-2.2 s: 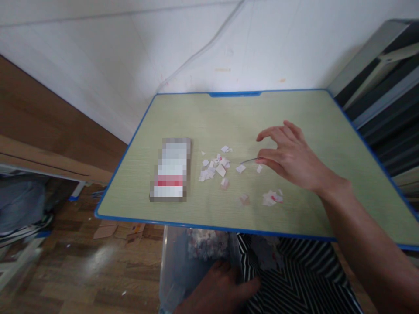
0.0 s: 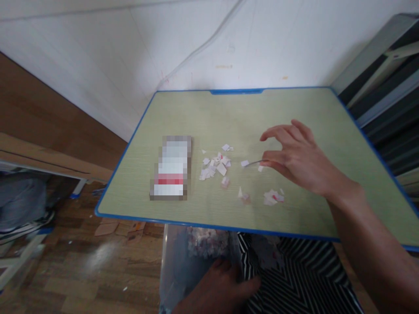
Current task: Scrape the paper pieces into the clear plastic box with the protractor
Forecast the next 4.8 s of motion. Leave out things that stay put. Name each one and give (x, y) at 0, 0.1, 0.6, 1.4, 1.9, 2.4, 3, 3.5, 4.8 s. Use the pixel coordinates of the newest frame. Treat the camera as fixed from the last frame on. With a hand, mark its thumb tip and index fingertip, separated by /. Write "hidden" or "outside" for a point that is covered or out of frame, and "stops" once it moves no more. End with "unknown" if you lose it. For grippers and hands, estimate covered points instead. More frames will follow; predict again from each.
clear plastic protractor: (261, 162) (261, 162) (258, 159) (261, 167) (259, 170) (278, 166) (255, 182) (277, 173) (285, 198)
small square white paper scrap: (245, 163) (245, 162) (244, 162) (245, 168) (245, 166) (261, 176) (264, 188) (264, 188) hidden
small bunch of white and red paper scraps: (274, 197) (274, 197) (274, 197) (274, 197) (274, 197) (274, 197) (274, 197) (274, 197) (284, 216)
left hand: (243, 303)/(257, 283) (242, 302)/(257, 283) (242, 301)/(257, 282) (241, 302)/(256, 283) (241, 303)/(258, 284) (240, 302)/(257, 283) (241, 302)/(257, 283) (240, 298)/(257, 281) (230, 297)/(256, 280)
right hand: (260, 161)/(263, 167) (261, 159)/(265, 165) (260, 155)/(263, 161) (262, 162)/(265, 168) (260, 165)/(264, 172) (278, 160)/(282, 169) (255, 178)/(257, 184) (275, 170)/(277, 177) (282, 193)/(297, 203)

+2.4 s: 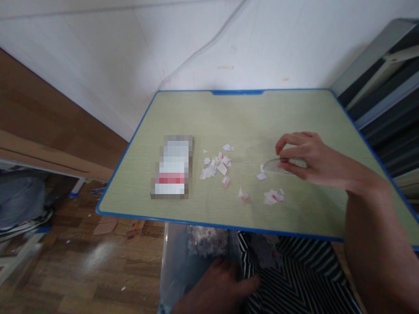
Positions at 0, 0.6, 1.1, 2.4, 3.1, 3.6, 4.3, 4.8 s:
clear plastic protractor: (278, 166) (256, 181) (277, 173) (285, 198) (294, 221) (290, 216) (299, 236) (303, 204)
small square white paper scrap: (261, 176) (265, 187) (265, 187) hidden hidden hidden hidden hidden
small bunch of white and red paper scraps: (274, 196) (274, 196) (274, 196) (284, 216) (288, 232) hidden hidden hidden
left hand: (239, 300)/(256, 282) (241, 300)/(256, 282) (239, 297)/(257, 280) (229, 295)/(256, 279) (232, 292)/(255, 277) stops
right hand: (278, 161)/(282, 169) (256, 177)/(257, 183) (275, 170)/(277, 177) (282, 193)/(296, 202) (290, 218)/(305, 229) (293, 220)/(293, 227) (305, 243)/(302, 245) (307, 204)/(318, 222)

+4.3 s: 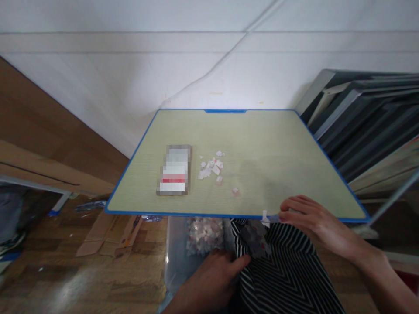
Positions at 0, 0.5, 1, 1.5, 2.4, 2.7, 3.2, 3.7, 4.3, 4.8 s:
clear plastic protractor: (277, 218) (278, 193) (231, 191) (234, 186) (231, 186) (231, 188) (234, 176) stops
pinkish paper scrap: (219, 180) (219, 180) (219, 180) (219, 180) (219, 195) (219, 197) (222, 176) (221, 174) (221, 178) (222, 180)
left hand: (228, 281)/(248, 265) (228, 281)/(248, 263) (234, 281)/(250, 263) stops
right hand: (281, 221)/(280, 226) (280, 192)/(290, 206) (235, 187)/(246, 195) (236, 181)/(246, 189) (231, 182)/(243, 188) (230, 185)/(242, 190) (235, 175)/(243, 183) (235, 174)/(243, 181) (235, 172)/(244, 179) (236, 174)/(246, 182)

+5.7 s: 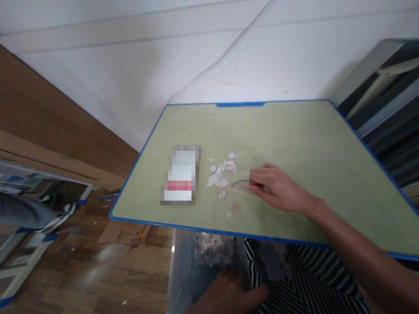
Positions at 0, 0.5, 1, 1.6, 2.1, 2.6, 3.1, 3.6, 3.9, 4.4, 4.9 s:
clear plastic protractor: (245, 186) (244, 187) (246, 180) (243, 183) (236, 201) (254, 183) (249, 181) (246, 181) (250, 178) (256, 178) (268, 175)
pinkish paper scrap: (222, 194) (227, 197) (226, 186) (225, 188) (229, 203) (235, 196) (239, 185) (237, 189) (239, 186) (235, 195) (235, 195)
angular white paper scrap: (223, 182) (223, 182) (223, 182) (221, 185) (221, 201) (230, 194) (234, 183) (232, 185) (235, 182) (241, 181) (252, 177)
right hand: (246, 184)/(257, 194) (243, 186)/(257, 194) (247, 178)/(260, 187) (242, 181)/(255, 188) (241, 206)/(241, 211) (254, 183)/(270, 194) (248, 181)/(260, 189) (247, 181)/(259, 189) (250, 178)/(263, 187) (257, 178)/(268, 185) (269, 174)/(284, 184)

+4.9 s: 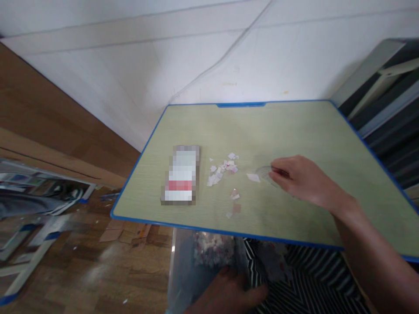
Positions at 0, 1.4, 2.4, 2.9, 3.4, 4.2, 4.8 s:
clear plastic protractor: (268, 174) (253, 184) (253, 183) (255, 176) (257, 185) (262, 178) (255, 191)
pinkish paper scrap: (235, 194) (235, 183) (237, 182) (244, 178) (241, 183) (244, 176) (240, 190)
left hand: (248, 303)/(263, 289) (251, 310)/(265, 291) stops
right hand: (268, 174)/(283, 183) (253, 180)/(270, 189) (257, 183)/(267, 193) (257, 183)/(267, 194) (257, 183)/(268, 194) (258, 181)/(272, 191) (257, 188)/(271, 196)

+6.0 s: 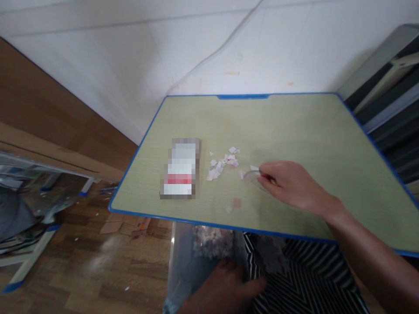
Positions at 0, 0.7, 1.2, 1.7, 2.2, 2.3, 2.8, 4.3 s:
clear plastic protractor: (255, 175) (253, 192) (256, 189) (261, 181) (257, 184) (257, 172) (273, 185) (244, 173)
pinkish paper scrap: (242, 174) (241, 190) (241, 187) (242, 183) (243, 185) (242, 167) (243, 167) hidden
right hand: (259, 179)/(272, 188) (255, 184)/(269, 193) (256, 186)/(275, 195) (263, 178)/(254, 177) (257, 179)/(248, 177) (258, 175)/(249, 172) (273, 180)/(266, 181) (247, 169)/(243, 168)

